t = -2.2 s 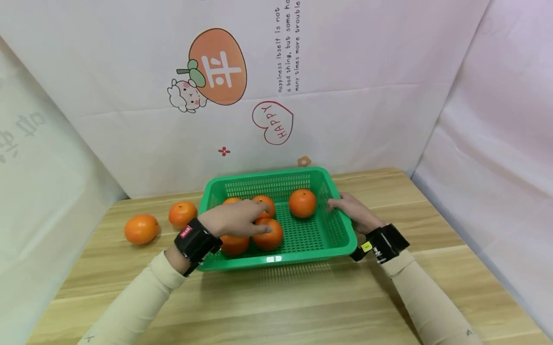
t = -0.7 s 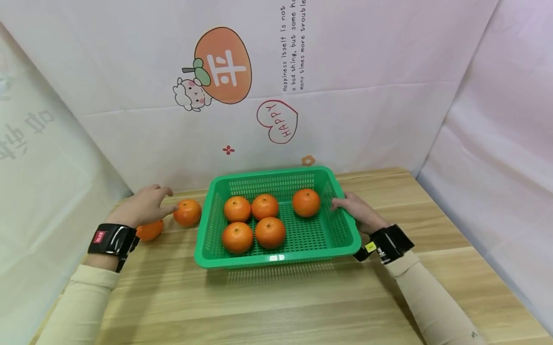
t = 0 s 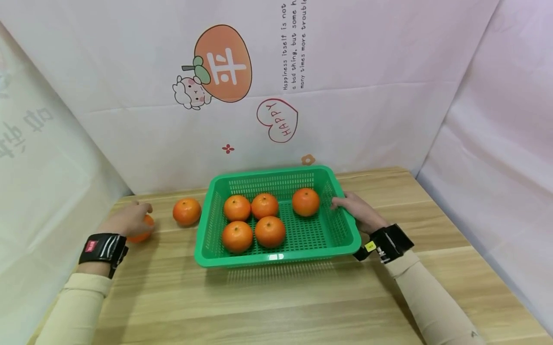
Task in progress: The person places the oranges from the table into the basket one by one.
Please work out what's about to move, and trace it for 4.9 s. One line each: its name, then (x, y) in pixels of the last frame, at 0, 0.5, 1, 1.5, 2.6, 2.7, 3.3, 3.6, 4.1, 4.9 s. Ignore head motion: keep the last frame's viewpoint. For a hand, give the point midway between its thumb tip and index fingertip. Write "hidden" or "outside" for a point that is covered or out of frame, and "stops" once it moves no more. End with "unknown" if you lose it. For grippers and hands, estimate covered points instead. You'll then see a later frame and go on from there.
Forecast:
orange: (139, 228) (134, 233) (132, 234) (139, 232) (191, 203) (199, 203) (241, 205) (263, 208) (290, 211) (317, 225)
left hand: (158, 221) (151, 231) (151, 233) (159, 231) (209, 211) (217, 210) (257, 213) (278, 216) (307, 219) (334, 230)

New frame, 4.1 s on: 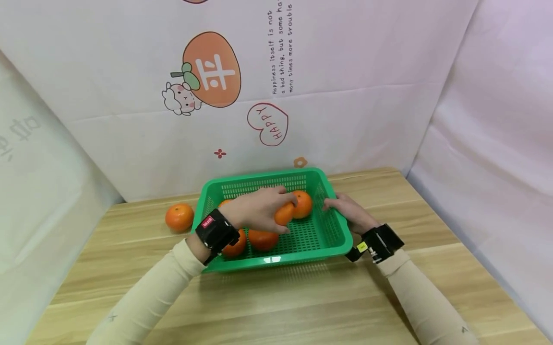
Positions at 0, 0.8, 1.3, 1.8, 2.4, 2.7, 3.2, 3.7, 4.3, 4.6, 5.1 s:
orange: (281, 213) (308, 226) (312, 231) (310, 232) (311, 233) (311, 234) (304, 235) stops
left hand: (299, 220) (326, 231) (328, 239) (326, 240) (327, 239) (328, 239) (328, 234) (320, 220) (290, 193) (273, 188) (239, 176)

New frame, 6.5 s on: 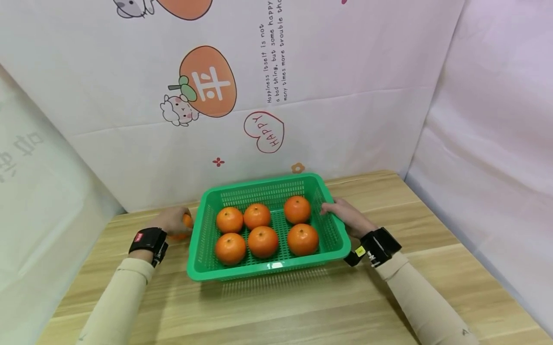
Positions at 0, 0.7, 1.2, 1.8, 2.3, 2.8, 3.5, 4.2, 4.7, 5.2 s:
orange: (180, 225) (179, 226) (178, 225) (174, 220) (179, 209) (184, 196) (203, 191) (228, 194) (248, 198) (264, 202)
left hand: (197, 225) (197, 225) (195, 226) (194, 222) (196, 211) (201, 202) (219, 196) (244, 201) (263, 205) (278, 210)

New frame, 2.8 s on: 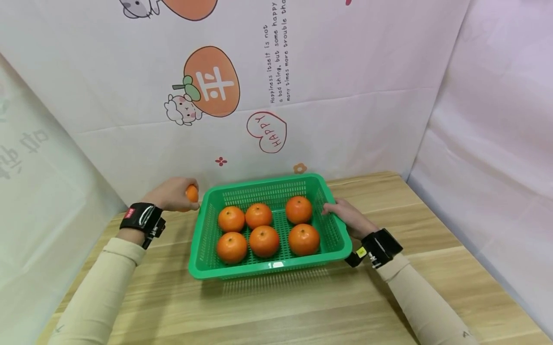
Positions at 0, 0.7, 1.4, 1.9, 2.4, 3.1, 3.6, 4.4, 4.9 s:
orange: (187, 195) (206, 190) (230, 193) (249, 198) (265, 202) (276, 211) (281, 215) (284, 221) (283, 226)
left hand: (203, 201) (222, 195) (246, 201) (264, 204) (280, 210) (292, 215) (298, 221) (299, 229) (296, 236)

